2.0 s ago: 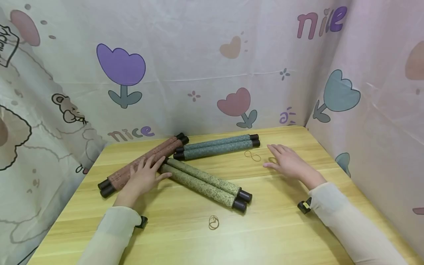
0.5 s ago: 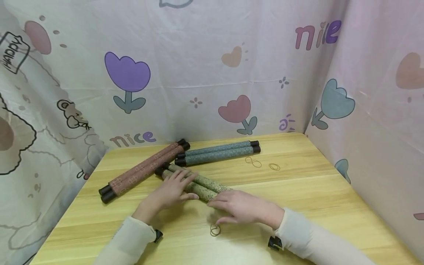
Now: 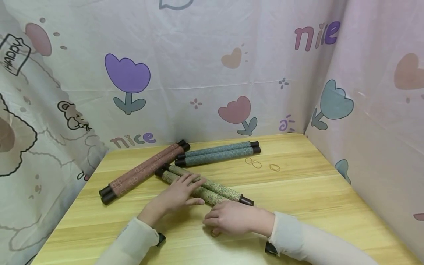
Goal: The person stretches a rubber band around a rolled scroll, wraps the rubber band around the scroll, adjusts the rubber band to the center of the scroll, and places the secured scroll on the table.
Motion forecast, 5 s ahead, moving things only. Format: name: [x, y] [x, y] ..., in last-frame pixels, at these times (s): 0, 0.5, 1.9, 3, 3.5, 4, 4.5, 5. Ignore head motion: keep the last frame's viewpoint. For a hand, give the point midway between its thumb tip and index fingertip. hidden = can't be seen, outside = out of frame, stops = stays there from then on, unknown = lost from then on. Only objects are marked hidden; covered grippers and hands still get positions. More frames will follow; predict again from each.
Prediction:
yellow rubber band: [215, 233] [214, 233] [225, 194] [230, 185] [229, 186] [230, 186] stops
left hand: [201, 191] [205, 195] [220, 193] [230, 194] [229, 193] [226, 191] stops
right hand: [203, 233] [210, 237] [220, 193] [227, 182] [225, 185] [226, 185] [229, 185] [232, 184]

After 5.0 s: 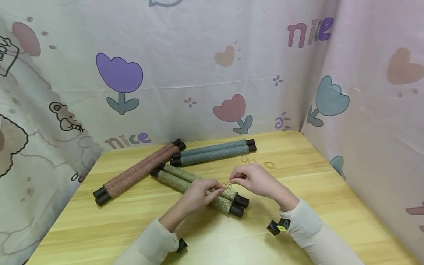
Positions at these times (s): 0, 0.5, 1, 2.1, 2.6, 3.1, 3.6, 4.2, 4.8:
yellow rubber band: [227, 185] [229, 185] [229, 184] [228, 190] [227, 183] [227, 186] [231, 186] [230, 178] [236, 172]
right hand: [226, 183] [229, 179] [228, 177] [221, 186] [225, 182] [226, 187] [233, 181] [237, 167] [247, 155]

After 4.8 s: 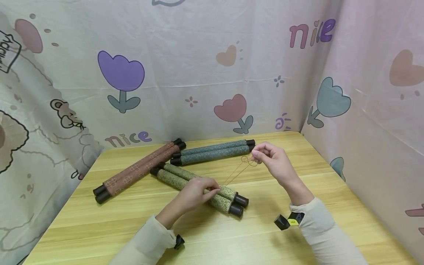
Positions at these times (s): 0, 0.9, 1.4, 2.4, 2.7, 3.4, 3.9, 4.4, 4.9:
green patterned scroll: [197, 188] [197, 188] [197, 188] [198, 188] [197, 187] [197, 188] [192, 184] stops
yellow rubber band: [237, 172] [245, 176] [246, 171] [249, 173] [250, 177] [255, 177] [253, 177] [250, 179] [248, 183]
left hand: [215, 193] [216, 190] [211, 187] [202, 188] [199, 190] [198, 192] [196, 187] [195, 183] [194, 182]
right hand: [248, 155] [236, 169] [240, 165] [245, 170] [247, 170] [249, 172] [249, 173] [244, 175] [241, 180]

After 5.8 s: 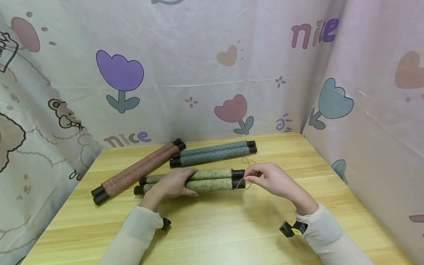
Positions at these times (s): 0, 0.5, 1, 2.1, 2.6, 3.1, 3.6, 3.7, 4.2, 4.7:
green patterned scroll: [190, 182] [195, 183] [198, 186] [207, 198] [200, 185] [195, 179] [194, 176] [195, 174] [198, 170] [195, 165]
yellow rubber band: [243, 184] [248, 180] [248, 184] [256, 193] [253, 181] [251, 170] [252, 167] [252, 167] [255, 159] [248, 149]
left hand: [194, 183] [197, 185] [200, 188] [211, 202] [206, 188] [203, 180] [202, 177] [202, 176] [201, 172] [196, 167]
right hand: [241, 181] [245, 171] [242, 169] [244, 157] [244, 154] [245, 153] [249, 155] [250, 155] [254, 151] [254, 146]

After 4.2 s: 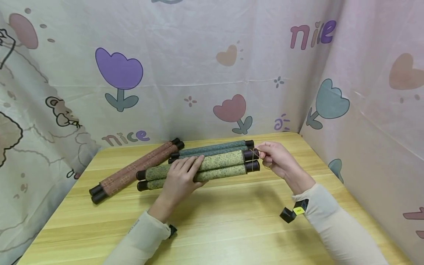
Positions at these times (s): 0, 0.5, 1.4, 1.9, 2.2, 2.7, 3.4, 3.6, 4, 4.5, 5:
green patterned scroll: [197, 169] [195, 163] [186, 163] [185, 163] [184, 164] [185, 168] [187, 174] [187, 177] [189, 179] [189, 181] [194, 181]
yellow rubber band: [254, 158] [247, 148] [234, 141] [233, 139] [232, 140] [234, 147] [238, 156] [239, 160] [241, 161] [238, 162] [233, 168]
left hand: [201, 171] [196, 166] [189, 163] [188, 162] [188, 163] [191, 166] [195, 172] [196, 174] [198, 176] [200, 177] [205, 181]
right hand: [253, 150] [254, 145] [234, 153] [231, 156] [234, 155] [241, 151] [240, 155] [240, 157] [239, 159] [237, 160] [229, 160]

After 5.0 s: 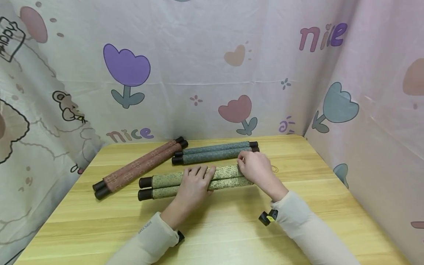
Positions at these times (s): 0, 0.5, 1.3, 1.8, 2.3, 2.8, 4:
green patterned scroll: [198, 181] [193, 166] [194, 164] [188, 167] [189, 171] [192, 177] [197, 187]
yellow rubber band: [239, 169] [237, 147] [236, 144] [231, 148] [233, 157] [233, 168] [241, 182]
left hand: [210, 181] [199, 167] [198, 165] [193, 165] [195, 170] [199, 176] [208, 188]
right hand: [235, 161] [227, 159] [225, 169] [234, 167] [236, 167] [241, 165] [236, 185]

